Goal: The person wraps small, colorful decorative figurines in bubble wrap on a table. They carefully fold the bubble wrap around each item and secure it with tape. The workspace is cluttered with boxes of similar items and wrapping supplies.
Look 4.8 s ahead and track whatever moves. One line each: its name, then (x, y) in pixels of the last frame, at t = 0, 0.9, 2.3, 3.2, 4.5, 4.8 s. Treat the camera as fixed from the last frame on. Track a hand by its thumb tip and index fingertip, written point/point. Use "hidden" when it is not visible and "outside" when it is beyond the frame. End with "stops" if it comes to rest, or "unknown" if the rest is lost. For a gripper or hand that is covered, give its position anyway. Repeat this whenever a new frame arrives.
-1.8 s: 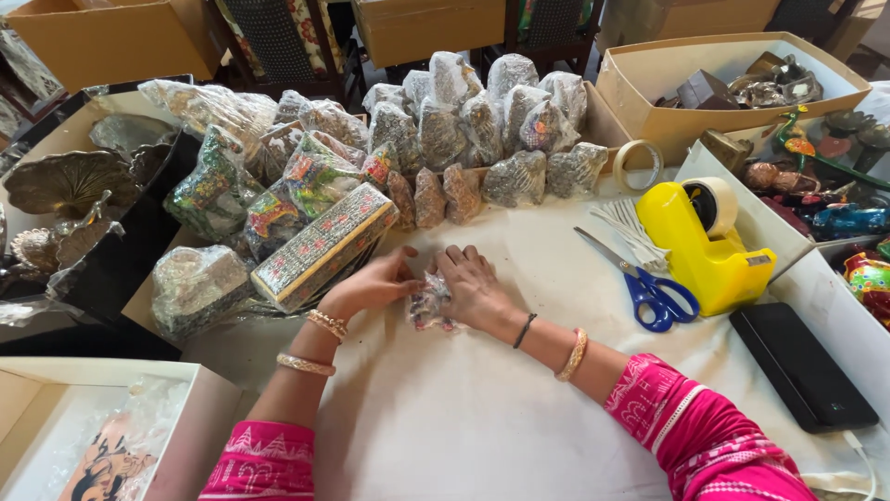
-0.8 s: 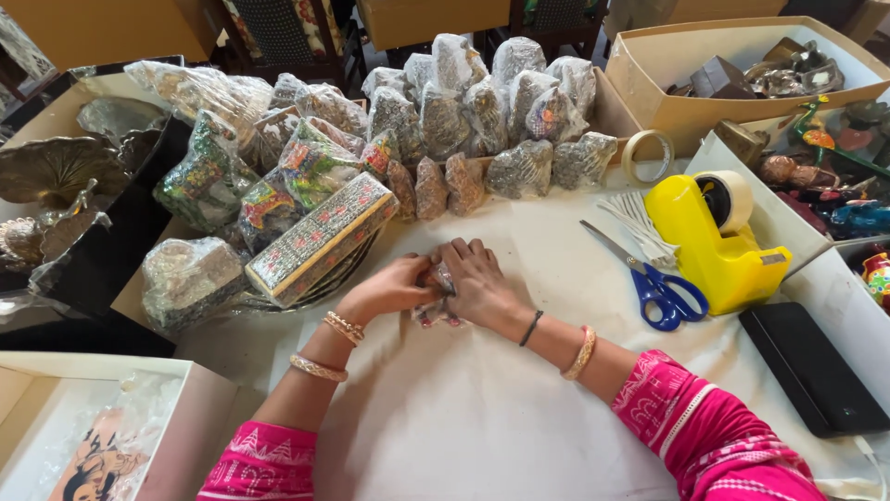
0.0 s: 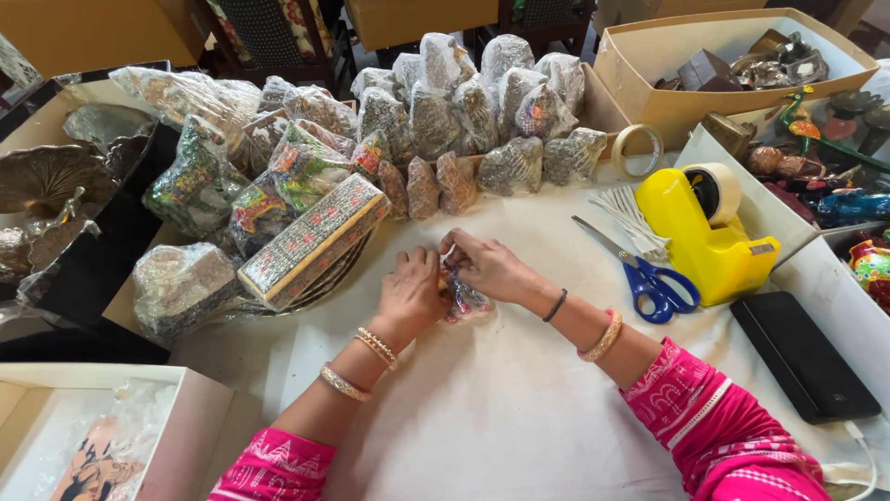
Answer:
left hand: (446, 298)/(434, 264) (437, 302)/(435, 264) (441, 298)/(440, 260) (454, 287)/(447, 257) (457, 286)/(442, 255) (437, 261)/(433, 249)
right hand: (462, 271)/(446, 250) (459, 275)/(441, 253) (460, 277)/(446, 250) (459, 265)/(453, 252) (467, 279)/(457, 274) (470, 283)/(460, 276)

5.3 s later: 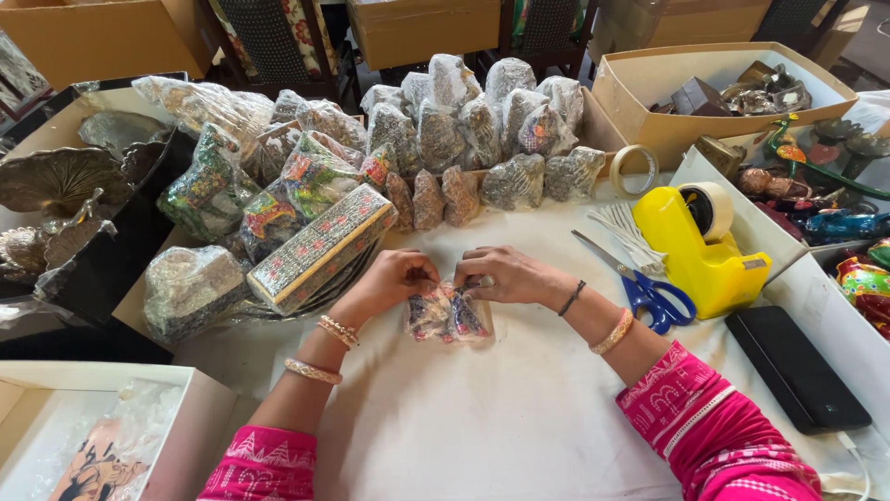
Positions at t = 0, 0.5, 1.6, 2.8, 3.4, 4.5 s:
colorful animal figurine in bubble wrap: (448, 313) (448, 313) (452, 313) (451, 313) (465, 311) (446, 286)
left hand: (431, 290)/(434, 282) (437, 284)/(439, 273) (432, 310)/(428, 266) (443, 309)/(428, 289) (449, 314)/(441, 280) (446, 287)/(439, 256)
right hand: (470, 298)/(462, 286) (469, 298)/(458, 287) (465, 298)/(445, 290) (466, 300)/(445, 291) (469, 297)/(451, 290) (472, 252)/(479, 235)

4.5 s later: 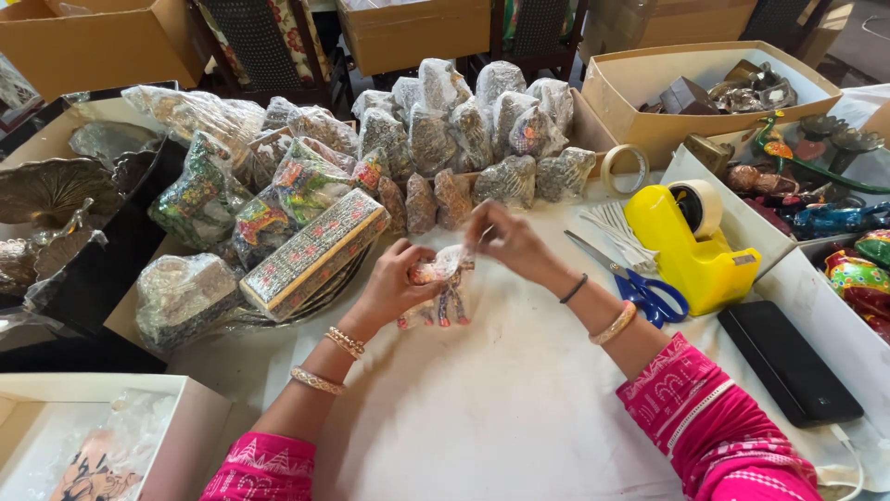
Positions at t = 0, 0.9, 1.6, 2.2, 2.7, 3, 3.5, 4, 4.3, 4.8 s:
left hand: (440, 287)/(432, 256) (439, 275)/(432, 258) (444, 279)/(435, 261) (442, 282)/(437, 259) (443, 282)/(438, 259) (443, 286)/(440, 261) (449, 285)/(448, 264) (454, 277)/(439, 268) (448, 274)/(444, 261) (450, 274)/(443, 256)
right hand: (465, 252)/(471, 235) (450, 268)/(450, 249) (461, 267)/(451, 249) (463, 285)/(449, 252) (459, 284)/(450, 255) (455, 275)/(447, 256) (463, 270)/(455, 249) (614, 206)/(618, 199) (731, 218)/(739, 216) (734, 228)/(742, 224)

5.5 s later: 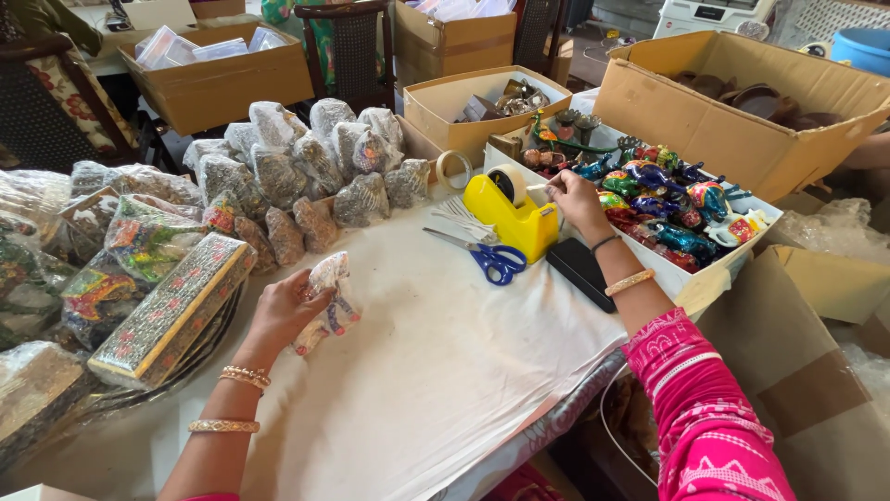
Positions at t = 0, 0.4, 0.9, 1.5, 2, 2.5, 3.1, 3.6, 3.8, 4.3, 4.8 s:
piece of clear tape: (538, 186) (548, 207) (548, 209) (550, 209) (545, 211) (354, 266) (328, 276) hidden hidden hidden hidden
left hand: (331, 295)/(320, 282) (332, 294)/(316, 289) (331, 294)/(315, 288) (329, 293)/(317, 284) (329, 289)/(314, 284) (332, 293)/(314, 286) (334, 296)/(312, 290) (335, 299)/(314, 287) (335, 298)/(314, 289) (325, 287)/(316, 291) (310, 304)/(313, 282)
right hand: (544, 188)/(548, 188) (551, 211)/(558, 202) (552, 211)/(559, 208) (551, 214)/(553, 215) (545, 223)/(551, 219) (355, 270)/(364, 269) (331, 282)/(339, 271) (337, 282)/(343, 255) (342, 282)/(339, 254) (341, 261)/(333, 237) (338, 289)/(323, 256)

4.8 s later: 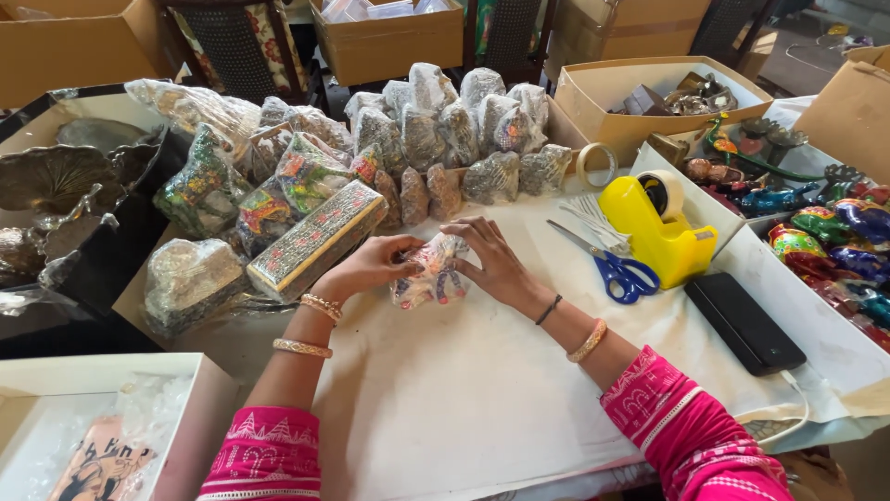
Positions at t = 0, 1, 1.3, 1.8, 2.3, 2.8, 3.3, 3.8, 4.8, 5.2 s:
colorful animal figurine in bubble wrap: (431, 271) (453, 252) (421, 240) (418, 246) (432, 248) (446, 237) (421, 223) (267, 192) (238, 212) (238, 212)
left hand: (422, 272)/(428, 251) (431, 251)/(431, 238) (444, 251)/(417, 235) (424, 255)/(420, 227) (437, 254)/(432, 226) (444, 244)/(421, 201) (413, 227)/(389, 185) (264, 192)/(224, 157) (246, 211)/(200, 177) (309, 220)/(305, 210)
right hand: (451, 264)/(445, 229) (491, 223)/(460, 229) (470, 239)/(441, 233) (468, 241)/(458, 224) (475, 235)/(462, 221) (484, 227)/(476, 218) (489, 226)/(470, 224) (490, 229)/(472, 232) (482, 237)/(468, 242) (479, 242)/(469, 245)

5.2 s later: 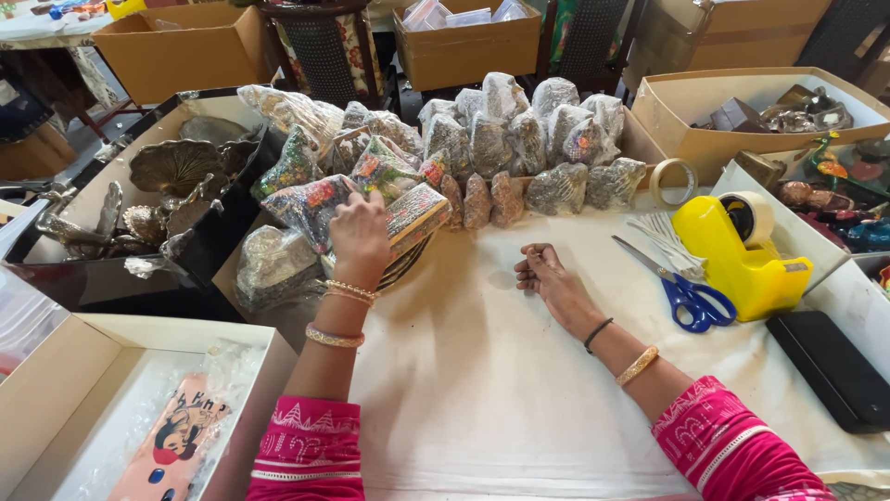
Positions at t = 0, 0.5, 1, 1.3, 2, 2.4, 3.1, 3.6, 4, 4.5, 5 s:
sheet of bubble wrap: hidden hidden hidden hidden hidden (152, 400) (144, 374) (474, 247) (496, 214) (541, 218) (525, 226)
left hand: (371, 220)/(368, 210) (367, 213)/(365, 211) (427, 210)/(413, 212) (488, 329)/(494, 297) (181, 319)/(183, 318) (130, 452)/(126, 442) (102, 333)/(96, 333) (494, 198)/(475, 193) (513, 218)/(500, 201) (493, 215)/(487, 209) (463, 190)/(461, 184)
right hand: (532, 253)/(522, 255) (508, 275)/(511, 266) (523, 292)/(515, 260) (543, 274)/(537, 243) (529, 259)/(522, 230) (530, 256)/(524, 229) (528, 257)/(523, 233) (490, 270)/(500, 220) (509, 238)/(509, 209) (593, 204)/(599, 190) (620, 199)/(615, 193)

